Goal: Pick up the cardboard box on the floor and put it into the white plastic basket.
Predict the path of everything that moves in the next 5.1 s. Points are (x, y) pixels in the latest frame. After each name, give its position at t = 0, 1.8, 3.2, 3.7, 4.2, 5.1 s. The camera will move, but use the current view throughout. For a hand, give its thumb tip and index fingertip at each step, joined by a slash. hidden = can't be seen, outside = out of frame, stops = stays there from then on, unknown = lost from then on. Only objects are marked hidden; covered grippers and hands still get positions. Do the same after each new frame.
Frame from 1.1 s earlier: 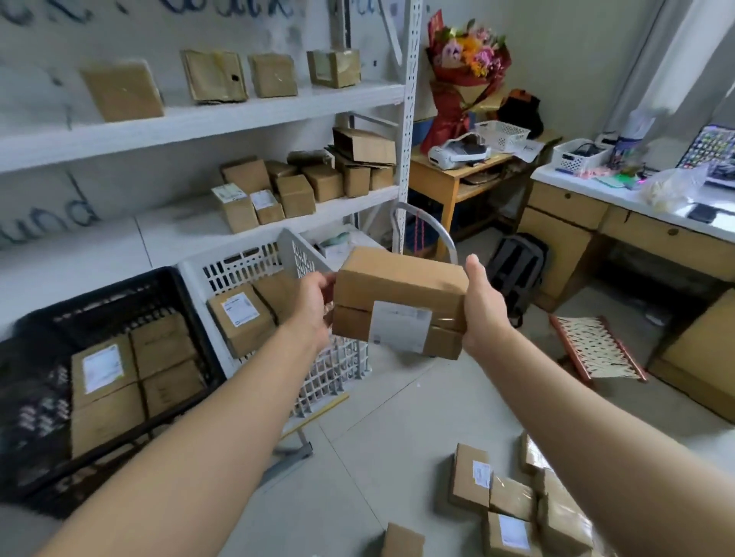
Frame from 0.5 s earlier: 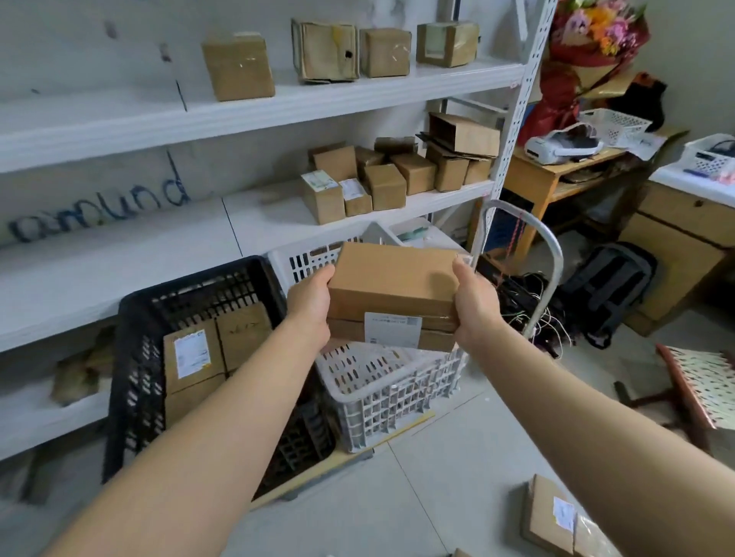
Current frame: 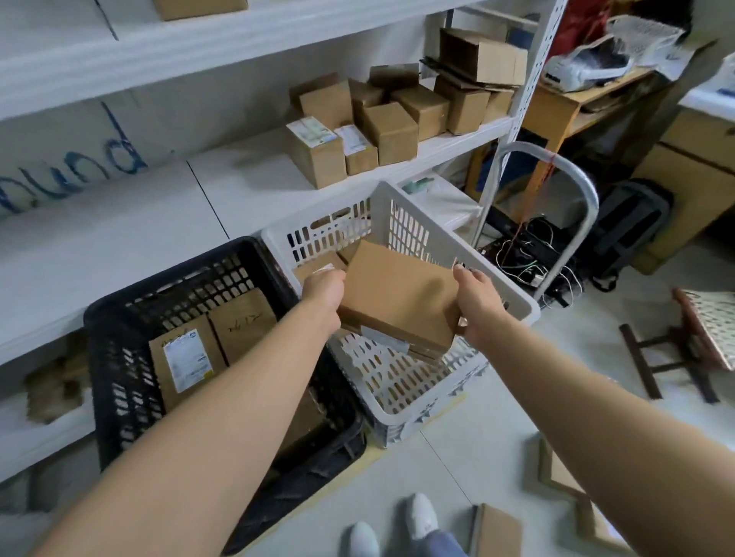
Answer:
cardboard box with white side label: (397, 299) (381, 339) stops
left hand: (342, 276)/(344, 271) (351, 259)/(346, 265) outside outside outside (706, 501)/(689, 494)
right hand: (457, 265)/(462, 273) (398, 270)/(396, 287) unknown

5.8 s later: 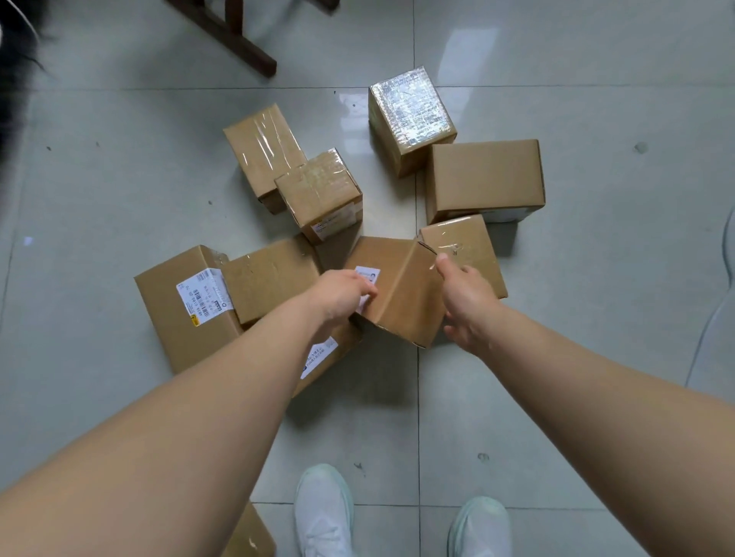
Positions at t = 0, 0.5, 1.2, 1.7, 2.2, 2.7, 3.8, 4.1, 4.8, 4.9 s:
cardboard box marked 2617: (396, 287) (403, 302) (416, 296) hidden hidden hidden hidden hidden hidden hidden
left hand: (367, 289)/(380, 293) (370, 287)/(374, 300) (350, 230)/(356, 262) unknown
right hand: (439, 252)/(444, 264) (462, 278)/(438, 297) (499, 265)/(483, 272) unknown

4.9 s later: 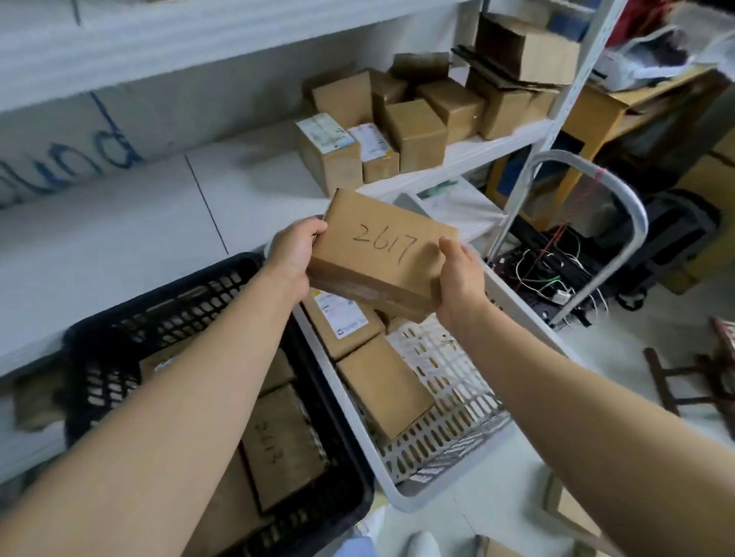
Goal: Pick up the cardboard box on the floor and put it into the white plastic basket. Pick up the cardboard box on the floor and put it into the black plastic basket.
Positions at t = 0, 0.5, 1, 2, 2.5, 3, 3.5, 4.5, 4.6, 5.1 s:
cardboard box marked 2617: (380, 254) (171, 327) (149, 373) (210, 353) (130, 380) (109, 377) (109, 377) hidden hidden hidden
left hand: (324, 224)/(333, 223) (94, 338)/(100, 334) (118, 403)/(116, 401) (187, 400)/(193, 402) (133, 421)/(138, 419) (112, 393)/(122, 397) (124, 220)/(174, 232) unknown
right hand: (441, 243)/(435, 243) (231, 276)/(240, 273) (157, 316)/(157, 305) (203, 303)/(198, 304) (156, 350)/(149, 324) (112, 321)/(133, 307) (190, 188)/(180, 205) unknown

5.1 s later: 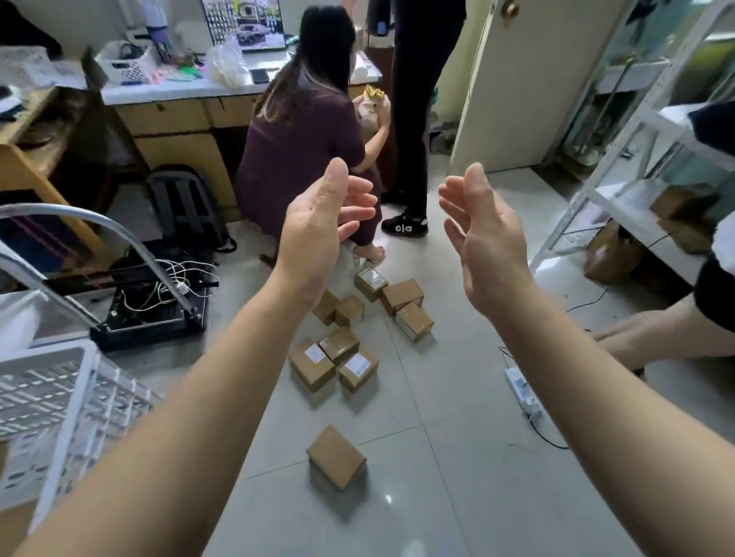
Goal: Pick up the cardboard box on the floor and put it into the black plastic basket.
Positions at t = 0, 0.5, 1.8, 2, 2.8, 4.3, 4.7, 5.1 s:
cardboard box marked 2618: (336, 456) (336, 456) (341, 413) (335, 373) (200, 257) hidden hidden outside
left hand: (334, 163)/(373, 193) (326, 278)/(340, 298) (320, 391)/(319, 405) (303, 356)/(311, 365) (122, 246)/(142, 264) unknown
right hand: (468, 165)/(440, 181) (384, 307)/(375, 318) (368, 399)/(360, 409) (369, 354)/(363, 364) (303, 189)/(271, 231) outside outside outside

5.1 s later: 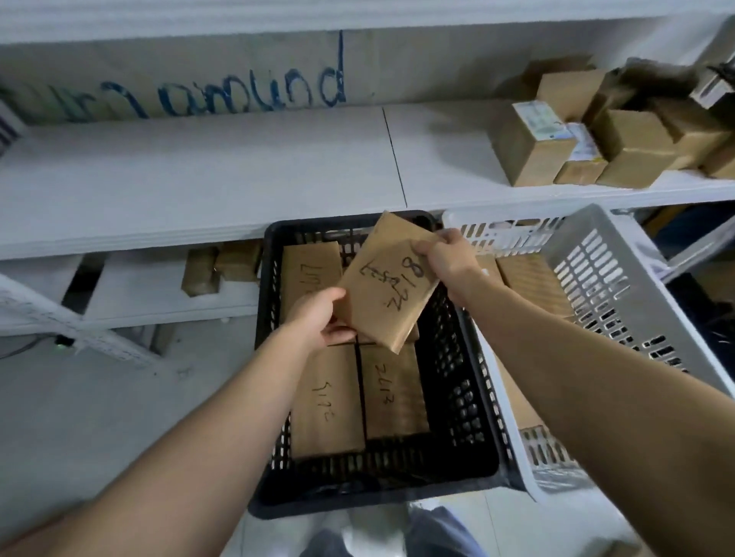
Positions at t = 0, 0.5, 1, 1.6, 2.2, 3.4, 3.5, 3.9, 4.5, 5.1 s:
cardboard box marked 2618: (388, 281) (379, 273) (374, 274) stops
left hand: (347, 291)/(339, 296) (358, 307)/(354, 306) (349, 300)/(348, 299) (357, 192)/(364, 199) outside unknown
right hand: (410, 239)/(427, 234) (383, 258)/(398, 234) (382, 274)/(392, 260) (415, 169)/(408, 181) outside unknown

